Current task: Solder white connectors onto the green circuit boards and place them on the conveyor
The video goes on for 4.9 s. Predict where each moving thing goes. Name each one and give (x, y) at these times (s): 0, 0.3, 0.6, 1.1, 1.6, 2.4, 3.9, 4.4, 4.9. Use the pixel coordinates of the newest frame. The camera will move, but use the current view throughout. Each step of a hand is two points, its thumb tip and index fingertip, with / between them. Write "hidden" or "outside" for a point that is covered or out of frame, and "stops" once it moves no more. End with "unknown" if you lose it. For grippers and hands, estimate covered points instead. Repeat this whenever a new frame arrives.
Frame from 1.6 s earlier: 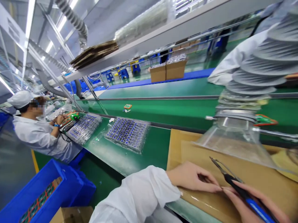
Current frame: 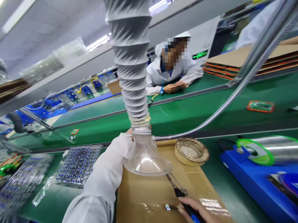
blue soldering iron: hidden hidden (190, 217) (173, 219) (169, 212) outside outside outside outside
green circuit board with orange rim: hidden (127, 144) (142, 175) (155, 185) (154, 181) (159, 186) (163, 188) stops
small blue wired component: (168, 208) (168, 208) (168, 208) hidden hidden (139, 179) stops

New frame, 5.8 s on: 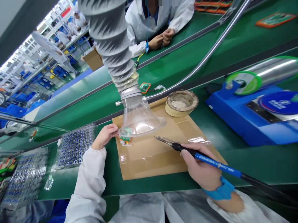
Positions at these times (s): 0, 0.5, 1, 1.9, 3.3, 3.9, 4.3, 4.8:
blue soldering iron: (200, 157) (197, 155) (201, 156) (162, 163) (174, 160) (178, 161) (176, 164) (176, 166)
green circuit board with orange rim: (125, 134) (74, 113) stops
green circuit board with orange rim: (145, 88) (145, 88) (145, 110) (145, 146) (148, 144) stops
small blue wired component: hidden hidden hidden hidden (133, 153) (134, 145) stops
right hand: (182, 148)/(181, 148) (181, 146)/(180, 146) (183, 146)/(181, 147) (153, 156)/(151, 146) (155, 151)/(158, 146) (162, 155)/(163, 153) (161, 156)/(162, 156) (161, 157)/(162, 157)

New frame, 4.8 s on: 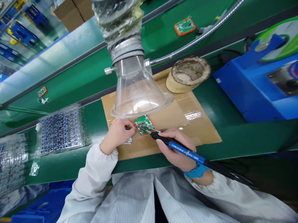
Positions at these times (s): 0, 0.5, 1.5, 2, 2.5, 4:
blue soldering iron: (174, 146) (189, 141) (200, 133) (198, 128) (197, 134) (159, 143)
green circuit board with orange rim: (144, 125) (145, 124) hidden hidden (34, 92) (34, 92)
green circuit board with orange rim: (185, 27) (185, 27) (185, 27) outside (115, 82) (141, 144)
right hand: (158, 138)/(159, 138) (171, 134)/(173, 132) (182, 123)/(183, 116) (180, 122)/(180, 115) (179, 126)/(180, 120) (151, 138)/(148, 129)

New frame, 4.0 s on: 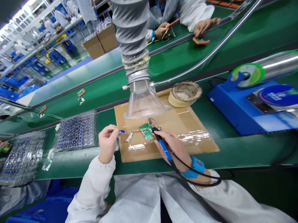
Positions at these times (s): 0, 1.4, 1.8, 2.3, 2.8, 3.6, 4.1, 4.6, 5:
blue soldering iron: (163, 146) (180, 144) (176, 145) (172, 145) (172, 146) (169, 149) (169, 149) (167, 150) (167, 150)
small blue wired component: (122, 132) (133, 133) stops
left hand: (119, 130)/(118, 133) (138, 133)/(138, 136) stops
right hand: (156, 141)/(154, 133) (164, 138)/(164, 133) (161, 140)/(162, 138) (158, 140)/(159, 139) (158, 140)/(158, 139) (157, 141)/(156, 140) (156, 141)/(155, 139) (154, 143)/(154, 140) (154, 143)/(154, 140)

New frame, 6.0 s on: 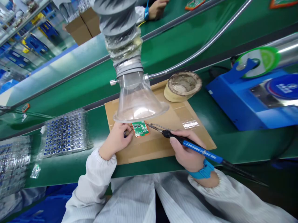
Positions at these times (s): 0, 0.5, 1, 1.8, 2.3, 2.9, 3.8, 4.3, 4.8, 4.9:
blue soldering iron: (187, 144) (192, 147) (183, 146) (178, 145) (173, 138) (164, 142) (167, 142) stops
green circuit board with orange rim: (140, 128) (114, 109) (53, 97) stops
small blue wired component: hidden hidden hidden hidden (138, 135) (141, 146) (136, 138) stops
left hand: (131, 133)/(130, 135) (104, 105)/(103, 107) (90, 131)/(93, 134) (65, 130)/(67, 131) (137, 136)/(135, 133) (150, 140)/(147, 141) (149, 137)/(147, 138) (147, 137)/(146, 138) stops
right hand: (170, 136)/(171, 135) (172, 138)/(173, 136) (166, 139)/(168, 138) (163, 141)/(165, 138) (159, 134)/(162, 127) (147, 138)/(151, 128) (149, 136)/(153, 128) stops

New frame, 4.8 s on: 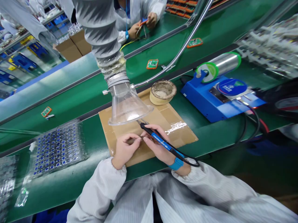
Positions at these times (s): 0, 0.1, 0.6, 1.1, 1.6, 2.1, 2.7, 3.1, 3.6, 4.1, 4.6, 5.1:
blue soldering iron: (157, 138) (157, 138) (159, 139) (159, 139) (158, 139) (160, 139) (158, 139) (164, 140) (169, 141) (170, 142) (169, 145) (163, 144)
green circuit board with orange rim: (152, 64) (152, 64) (152, 64) (152, 64) (152, 64) (152, 64) (152, 64) hidden hidden hidden (131, 134) (141, 134)
small blue wired component: (131, 141) (131, 141) (131, 142) (131, 142) (131, 142) (131, 143) (131, 143) (142, 144) (146, 145) stops
left hand: (140, 139)/(140, 140) (140, 139)/(140, 141) (141, 138)/(141, 140) (141, 138)/(142, 141) (141, 139)/(141, 141) (142, 139)/(142, 141) (141, 140)/(141, 142) (133, 138)/(134, 139) unknown
right hand: (144, 137)/(145, 128) (143, 137)/(145, 128) (143, 135)/(146, 129) (143, 135)/(146, 128) (143, 137)/(146, 129) (144, 135)/(147, 129) (143, 137)/(146, 129) (150, 136)/(152, 132) (155, 136)/(155, 135) (157, 137)/(157, 134) (154, 142)/(156, 138) (147, 141)/(150, 136)

